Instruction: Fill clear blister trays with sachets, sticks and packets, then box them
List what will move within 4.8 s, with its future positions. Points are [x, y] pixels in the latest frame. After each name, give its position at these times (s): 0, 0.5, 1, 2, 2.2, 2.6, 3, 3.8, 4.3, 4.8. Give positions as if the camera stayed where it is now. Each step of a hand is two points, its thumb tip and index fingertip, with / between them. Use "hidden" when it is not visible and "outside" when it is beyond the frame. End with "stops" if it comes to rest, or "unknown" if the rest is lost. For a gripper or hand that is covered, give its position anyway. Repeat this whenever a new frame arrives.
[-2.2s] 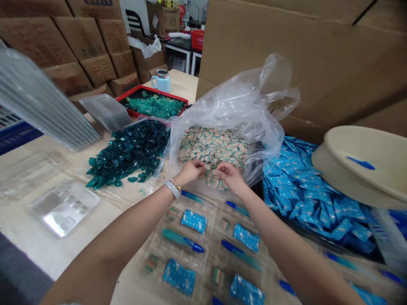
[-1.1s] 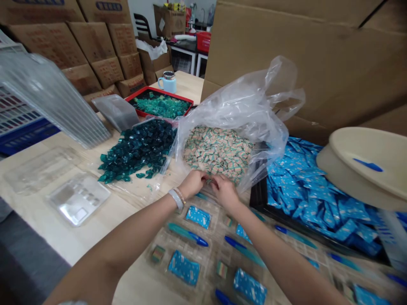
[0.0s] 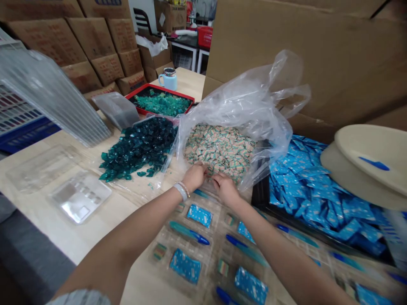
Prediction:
small stack of beige-green packets: [212, 179] [212, 177] [215, 180] [215, 179] [214, 179] [215, 178] [213, 179] [212, 175] [224, 173] [237, 184]
left hand: [206, 174]/[208, 174] [209, 180]/[212, 182] [208, 172]/[210, 173] [210, 182]/[215, 182] [211, 182]/[216, 182] [213, 181]/[217, 179] [210, 179]/[216, 179] [213, 176]/[214, 174] [228, 178]/[229, 169] [241, 186]/[240, 178]
right hand: [214, 181]/[210, 182] [216, 181]/[213, 180] [216, 184]/[213, 183] [217, 184]/[214, 183] [219, 184]/[214, 182] [217, 181]/[216, 177] [217, 184]/[213, 180] [216, 176]/[214, 174] unknown

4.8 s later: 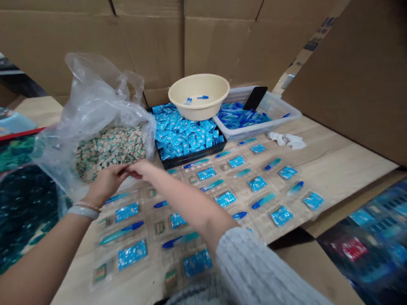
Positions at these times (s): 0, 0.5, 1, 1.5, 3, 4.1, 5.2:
small stack of beige-green packets: [127, 171] [228, 225] [229, 260] [230, 259] [235, 265] hidden hidden
left hand: [129, 171]/[130, 166] [219, 225]/[223, 210] [224, 255]/[229, 258] [222, 254]/[228, 256] [234, 261]/[236, 261] [129, 165]/[128, 165] [76, 181]/[80, 178]
right hand: [126, 170]/[128, 169] [230, 226]/[234, 222] [235, 261]/[232, 265] [240, 262]/[236, 257] [250, 237]/[249, 238] [228, 168]/[225, 171] [99, 167]/[96, 169]

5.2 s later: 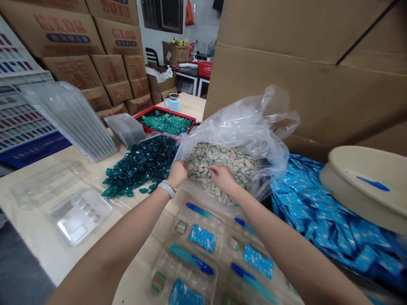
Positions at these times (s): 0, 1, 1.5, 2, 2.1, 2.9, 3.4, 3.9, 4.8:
left hand: [187, 167]/[188, 165] [183, 167]/[188, 155] [205, 192]/[212, 189] [207, 192]/[212, 191] [207, 191]/[214, 192] [211, 187]/[216, 186] [212, 191]/[214, 191] [204, 191]/[203, 191] [204, 190]/[205, 190]
right hand: [211, 171]/[205, 169] [189, 164]/[191, 162] [215, 196]/[212, 187] [219, 194]/[215, 193] [218, 193]/[215, 192] [217, 190]/[213, 188] [216, 192]/[213, 190] [212, 195]/[209, 194] [213, 190]/[209, 192]

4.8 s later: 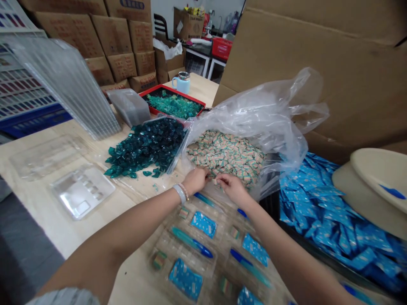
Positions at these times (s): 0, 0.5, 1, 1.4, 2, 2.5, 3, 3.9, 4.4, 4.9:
small stack of beige-green packets: [214, 180] [211, 179] [206, 180] [208, 182] [208, 183] [220, 174] [231, 179] [228, 184] [227, 183] [228, 187]
left hand: [208, 179]/[209, 179] [209, 182]/[210, 182] [203, 182]/[206, 183] [203, 184]/[206, 185] [204, 186]/[208, 188] [216, 173]/[216, 174] [220, 173]/[224, 176] [225, 182]/[227, 186] [224, 183]/[225, 184] [217, 184]/[216, 183]
right hand: [218, 180]/[213, 181] [215, 183]/[211, 181] [208, 182]/[205, 183] [210, 187]/[209, 184] [210, 187]/[208, 186] [221, 177]/[219, 175] [230, 180]/[227, 179] [231, 188]/[228, 189] stops

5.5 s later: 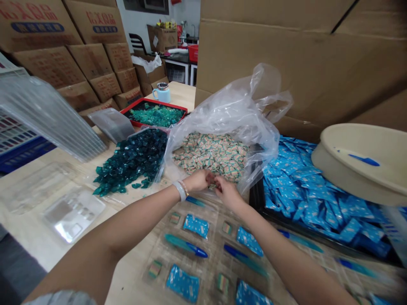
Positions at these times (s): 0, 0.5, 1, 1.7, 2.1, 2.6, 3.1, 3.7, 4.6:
small stack of beige-green packets: [214, 182] [213, 187] [212, 183] [308, 246] outside outside outside hidden hidden
small stack of beige-green packets: hidden hidden hidden [259, 222] outside outside outside outside outside
left hand: [207, 184]/[213, 182] [205, 180]/[210, 171] [195, 187]/[193, 184] [271, 226]/[270, 225] outside outside outside outside outside
right hand: [216, 189]/[212, 183] [216, 190]/[212, 189] [214, 189]/[211, 186] [337, 267]/[318, 249] outside outside outside outside outside

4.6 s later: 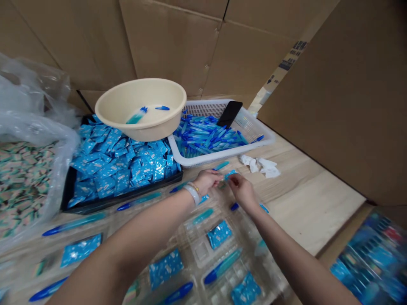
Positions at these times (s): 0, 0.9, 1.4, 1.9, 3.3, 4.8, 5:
small stack of beige-green packets: [223, 178] [254, 217] [254, 226] [254, 226] [262, 225] hidden hidden
left hand: [228, 177]/[222, 175] [244, 227]/[249, 234] [247, 232]/[246, 232] [253, 226]/[252, 225] [258, 224]/[255, 225] unknown
right hand: [227, 180]/[225, 180] [258, 223]/[257, 220] [261, 225]/[255, 224] [260, 229]/[252, 226] [268, 230]/[257, 228] outside outside

